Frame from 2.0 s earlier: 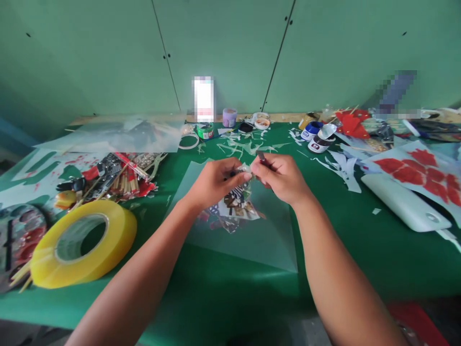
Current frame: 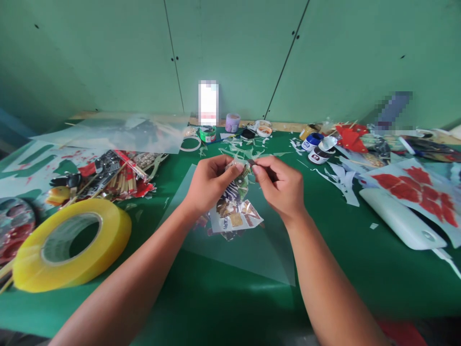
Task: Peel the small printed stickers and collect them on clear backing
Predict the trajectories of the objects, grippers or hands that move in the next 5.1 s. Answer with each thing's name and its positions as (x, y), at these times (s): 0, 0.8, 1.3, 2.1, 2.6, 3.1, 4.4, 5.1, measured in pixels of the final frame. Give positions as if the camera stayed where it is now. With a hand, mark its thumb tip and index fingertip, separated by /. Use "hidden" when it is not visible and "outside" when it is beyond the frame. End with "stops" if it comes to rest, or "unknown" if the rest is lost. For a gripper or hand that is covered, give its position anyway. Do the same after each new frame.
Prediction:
printed sticker on clear backing: (235, 202) (226, 213) (224, 217) (223, 216) (222, 216) (220, 217) (230, 209) (234, 209)
slim dark metal craft tool: (255, 165) (251, 175) (250, 174) (249, 176) (249, 178) (251, 180) (251, 174) (258, 180)
right hand: (254, 168)/(250, 172) (251, 173)/(252, 190) (249, 174)/(249, 189) (246, 177)/(252, 194) (245, 180)/(249, 192) (245, 182)/(254, 197) (247, 175)/(250, 189) (248, 175)/(240, 177)

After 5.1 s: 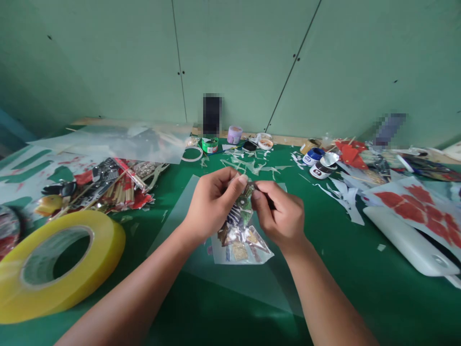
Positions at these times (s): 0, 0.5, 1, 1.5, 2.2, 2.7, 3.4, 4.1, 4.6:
printed sticker on clear backing: (240, 229) (239, 233) (238, 230) (238, 238) (240, 239) (238, 238) (235, 226) (237, 225) (233, 227)
left hand: (251, 175)/(233, 195) (255, 176)/(237, 197) (249, 179)/(240, 197) (254, 177)/(240, 197) (255, 175)/(239, 199) (256, 176)/(240, 197) (246, 184)/(237, 201) (252, 179)/(243, 194) (254, 182)/(242, 197)
right hand: (254, 192)/(245, 193) (254, 194)/(247, 196) (253, 194)/(245, 195) (255, 195)/(245, 195) (256, 194)/(246, 194) (254, 195)/(243, 194) (254, 186)/(257, 198) (256, 190)/(243, 187) (252, 191)/(241, 185)

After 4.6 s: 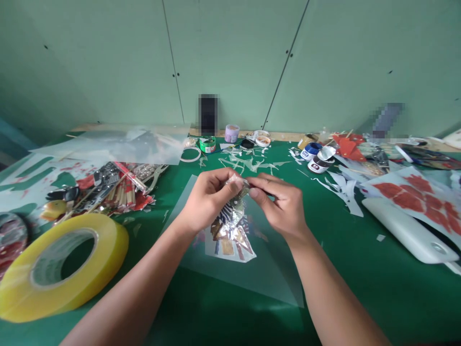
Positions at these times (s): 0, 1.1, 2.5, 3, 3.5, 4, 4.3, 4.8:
printed sticker on clear backing: (231, 223) (238, 228) (239, 228) (239, 231) (235, 233) (236, 236) (235, 236) (234, 239)
slim dark metal craft tool: (264, 192) (265, 182) (254, 183) (253, 183) (251, 185) (253, 187) stops
left hand: (249, 179)/(239, 194) (246, 192)/(238, 203) (244, 179)/(234, 201) (246, 178)/(233, 198) (252, 180)/(237, 199) (252, 181)/(238, 201) (256, 185)/(239, 203) (251, 184)/(233, 204)
right hand: (249, 188)/(238, 182) (248, 183)/(257, 196) (253, 184)/(246, 195) (253, 186)/(249, 200) (253, 187)/(250, 203) (251, 188)/(254, 206) (250, 191)/(250, 205) (250, 192)/(256, 209)

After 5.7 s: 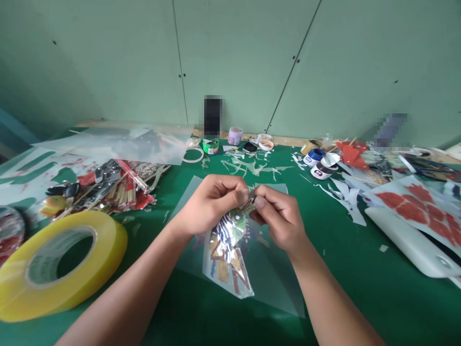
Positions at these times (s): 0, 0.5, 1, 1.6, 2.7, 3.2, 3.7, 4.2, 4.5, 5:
printed sticker on clear backing: (229, 246) (227, 249) (230, 248) (232, 246) (234, 239) (244, 212) (238, 223) (231, 228) (242, 182) (230, 174)
slim dark metal craft tool: (254, 195) hidden hidden hidden hidden (260, 188) (263, 193) (260, 195) (280, 190) (271, 192)
left hand: (250, 192)/(234, 209) (256, 194)/(238, 210) (260, 192)/(242, 209) (261, 191)/(239, 208) (259, 185)/(242, 204) (252, 202)/(242, 195) (251, 202)/(239, 204) (252, 212)/(238, 211) (223, 165)/(231, 163) (248, 183)/(240, 210)
right hand: (254, 198)/(260, 218) (254, 203)/(264, 222) (254, 201)/(263, 221) (253, 201)/(261, 219) (247, 204)/(259, 221) (259, 190)/(263, 208) (259, 196)/(260, 210) (262, 192)/(261, 212) (272, 171)/(279, 187) (252, 184)/(257, 200)

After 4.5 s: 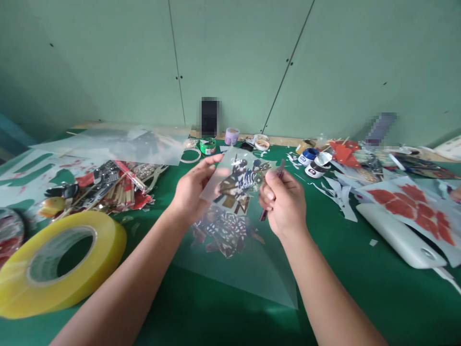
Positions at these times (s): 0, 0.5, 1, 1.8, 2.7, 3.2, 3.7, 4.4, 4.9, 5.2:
printed sticker on clear backing: (238, 182) (227, 174) (225, 168) (237, 163) (247, 185) (207, 179) (236, 190) (244, 212) (240, 210) (238, 212)
slim dark metal craft tool: (274, 188) (265, 190) (265, 182) (277, 192) (284, 182) (260, 189) (255, 188) (262, 192) (258, 192) (259, 195)
left hand: (220, 166)/(227, 163) (244, 182)/(236, 209) (239, 175)/(240, 195) (248, 183)/(239, 202) (242, 193)/(235, 182) (231, 185)/(232, 170) (228, 179)/(229, 183) (256, 219)/(249, 203) (246, 189)/(234, 194) (248, 195)/(234, 198)
right hand: (266, 170)/(273, 186) (247, 183)/(253, 199) (252, 183)/(253, 199) (265, 182)/(270, 199) (273, 171)/(278, 187) (244, 188)/(246, 196) (244, 188)/(247, 200) (248, 195)/(255, 205) (255, 195)/(253, 194) (250, 200)/(249, 200)

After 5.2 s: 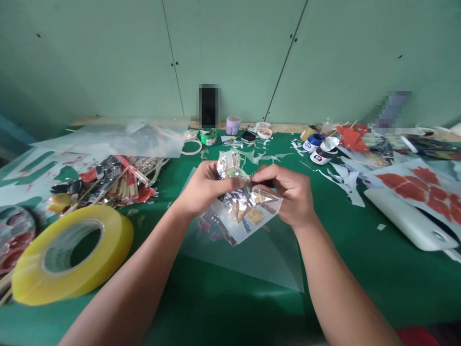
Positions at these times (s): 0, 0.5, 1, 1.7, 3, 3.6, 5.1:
printed sticker on clear backing: (241, 200) (242, 203) (243, 204) (244, 206) stops
left hand: (250, 183)/(236, 186) (246, 182)/(236, 186) (249, 188)/(236, 189) (247, 193)/(235, 189) (248, 193)/(238, 188) (245, 190)/(233, 189) (257, 206)/(244, 198)

